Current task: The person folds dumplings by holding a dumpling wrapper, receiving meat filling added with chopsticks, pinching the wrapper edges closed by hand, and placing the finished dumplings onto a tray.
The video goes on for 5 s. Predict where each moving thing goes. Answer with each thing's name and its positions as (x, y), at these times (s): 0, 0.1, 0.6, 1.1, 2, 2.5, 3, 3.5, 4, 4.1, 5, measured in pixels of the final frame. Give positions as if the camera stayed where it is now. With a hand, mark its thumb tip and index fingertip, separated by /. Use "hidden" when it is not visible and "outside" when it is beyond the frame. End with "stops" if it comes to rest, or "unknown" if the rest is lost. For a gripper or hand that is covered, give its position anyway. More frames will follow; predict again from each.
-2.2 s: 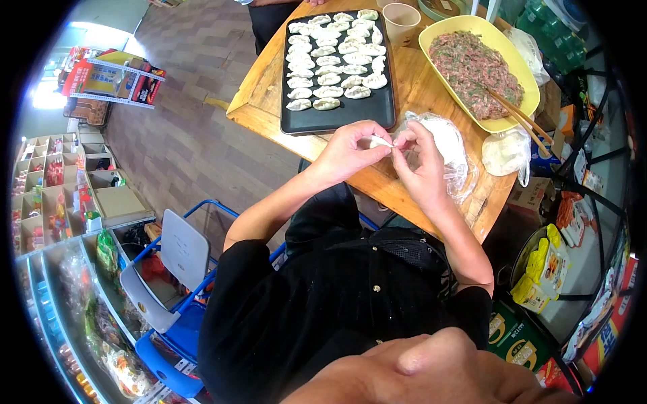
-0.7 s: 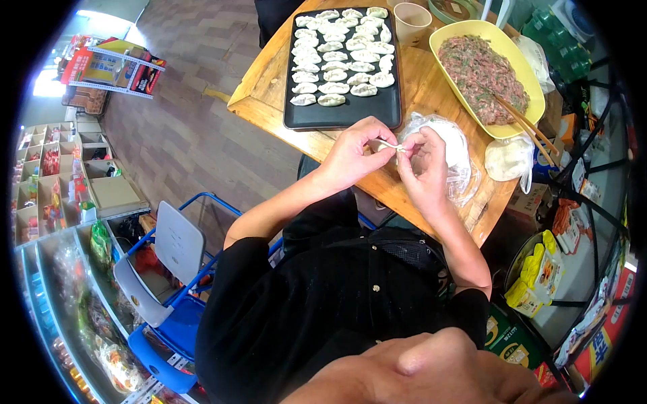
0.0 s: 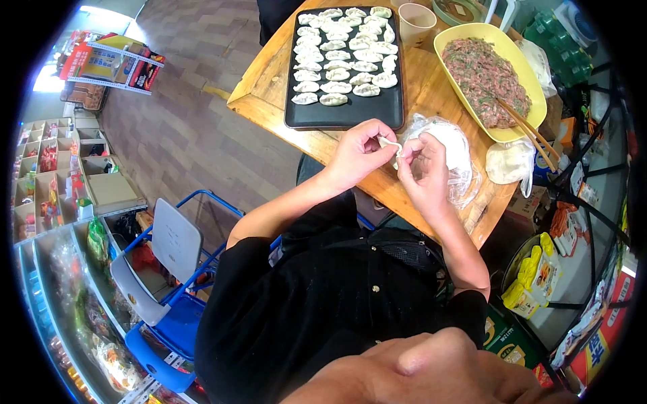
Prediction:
folded white dumpling: (392, 146) (394, 148) (394, 151) (393, 151) (395, 156) (399, 147) (393, 132) (390, 145) hidden hidden hidden
left hand: (395, 149)/(394, 143) (394, 151)/(395, 145) (391, 152)/(391, 146) (390, 156)/(395, 149) (388, 160)/(390, 151) (392, 149)/(394, 144) (387, 136)/(393, 123) (383, 144)/(390, 137) (390, 97)/(394, 93) (390, 97)/(394, 93) (431, 140)/(437, 136)

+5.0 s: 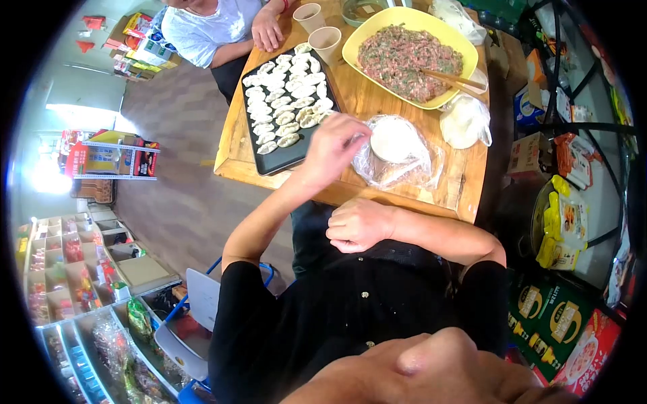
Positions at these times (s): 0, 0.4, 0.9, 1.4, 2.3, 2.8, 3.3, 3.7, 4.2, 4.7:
round white dumpling wrapper: hidden hidden hidden hidden hidden hidden (396, 132) (374, 111) (398, 202) (349, 250)
left hand: (363, 139)/(366, 133) (385, 163)/(392, 150) (387, 163)/(391, 153) (388, 160)/(391, 150) (391, 163)/(393, 156) (390, 164)/(395, 155) (385, 144)/(385, 141) (354, 107)/(356, 105) (382, 242)/(380, 239) (321, 251)/(331, 240)
right hand: (337, 240)/(346, 233) (336, 238)/(347, 232) (336, 234)/(345, 230) (336, 233)/(343, 228) (336, 230)/(346, 225) (337, 228)/(346, 224) (335, 225)/(343, 220) (371, 142)/(366, 145) (421, 193)/(398, 167) (366, 251)/(357, 227)

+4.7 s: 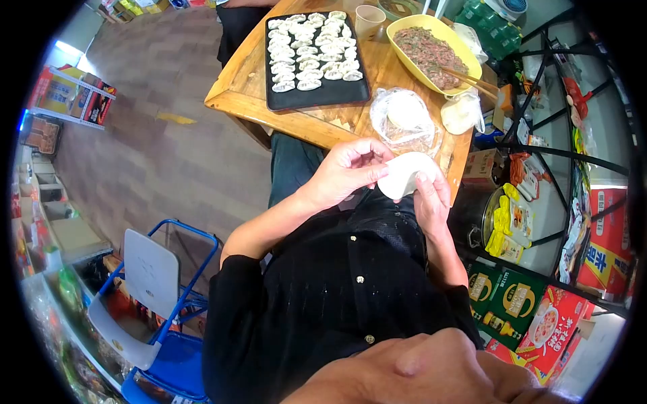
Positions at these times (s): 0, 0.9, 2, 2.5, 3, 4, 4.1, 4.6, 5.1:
round white dumpling wrapper: (406, 174) (409, 159) (401, 148) (404, 146) (409, 145) (411, 153) (411, 153) (411, 148) (411, 147)
left hand: (387, 168)/(393, 162) (402, 158)/(400, 159) (405, 167)/(399, 158) (399, 152)/(396, 143) (396, 146)/(395, 131) (413, 164)/(403, 157) stops
right hand: (422, 175)/(407, 158) (403, 163)/(407, 142) (394, 167)/(403, 137) (402, 165)/(410, 134) (423, 145)/(412, 130) (406, 160)/(412, 137) stops

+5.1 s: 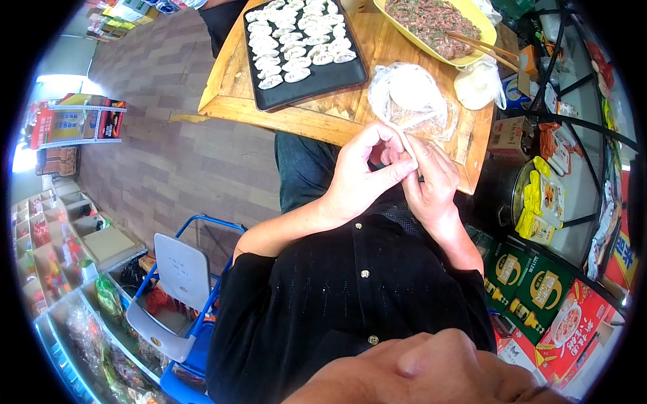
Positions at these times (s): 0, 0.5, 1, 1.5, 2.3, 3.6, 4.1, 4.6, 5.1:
round white dumpling wrapper: (406, 145) (380, 139) (288, 127) (257, 138) (367, 167) (422, 92) (440, 104) (407, 118) (400, 119)
left hand: (412, 165)/(397, 156) (382, 155)/(369, 149) (290, 130)/(284, 125) (250, 130)/(250, 124) (363, 159)/(361, 152) (417, 78)/(417, 73) (403, 101)/(401, 92) (398, 115)/(401, 118) (390, 116)/(395, 117)
right hand: (403, 158)/(406, 133) (383, 158)/(377, 128) (292, 137)/(288, 118) (262, 126)/(257, 127) (374, 164)/(370, 165) (425, 89)/(417, 87) (445, 107)/(437, 89) (409, 128)/(405, 107) (400, 136)/(403, 109)

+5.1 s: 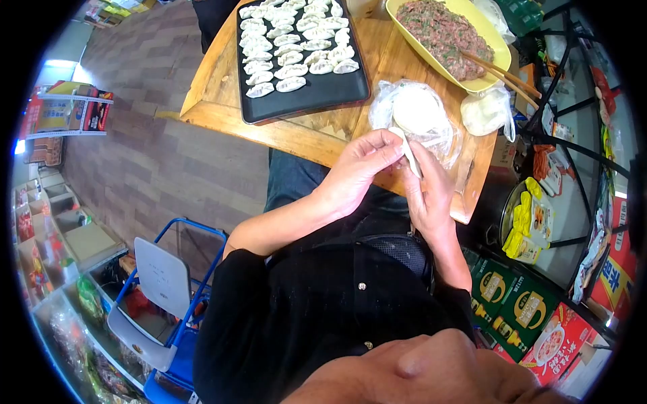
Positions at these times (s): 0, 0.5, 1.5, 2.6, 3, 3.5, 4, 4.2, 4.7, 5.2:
round white dumpling wrapper: (408, 153) (413, 167) (428, 165) (417, 168) (417, 176) (422, 177) (421, 175) (420, 175) stops
left hand: (398, 149)/(403, 150) (410, 167)/(412, 167) (425, 187)/(425, 167) (414, 172)/(413, 168) (416, 182)/(416, 169) (419, 189)/(418, 174) (419, 201)/(417, 178) (418, 200)/(416, 179) (414, 195)/(414, 176) (417, 180)/(417, 169)
right hand: (405, 170)/(412, 141) (416, 177)/(409, 177) (431, 168)/(424, 171) (425, 170)/(416, 177) (424, 174)/(425, 164) (424, 183)/(427, 171) (424, 182)/(428, 179) (422, 183)/(427, 179) (420, 181)/(426, 175) (423, 175)/(421, 172)

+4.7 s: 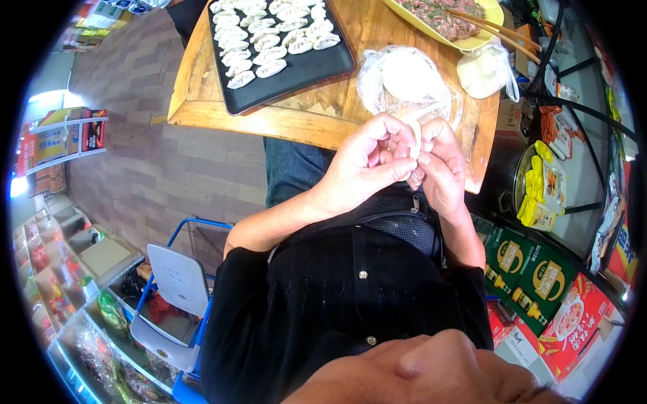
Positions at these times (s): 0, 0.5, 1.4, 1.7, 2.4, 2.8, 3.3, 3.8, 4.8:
left hand: (411, 167)/(409, 146) (413, 151)/(412, 138) (421, 154)/(420, 143) (425, 154)/(423, 143) (421, 162)/(419, 145) (416, 160)/(419, 145) (414, 159)/(420, 143) (408, 157)/(417, 144) (410, 162)/(415, 147)
right hand: (417, 151)/(424, 143) (420, 145)/(418, 141) (419, 154)/(422, 134) (422, 156)/(426, 137) (424, 155)/(431, 131) (421, 159)/(436, 129) (421, 157)/(436, 122) (417, 158)/(431, 123) (413, 163)/(432, 122)

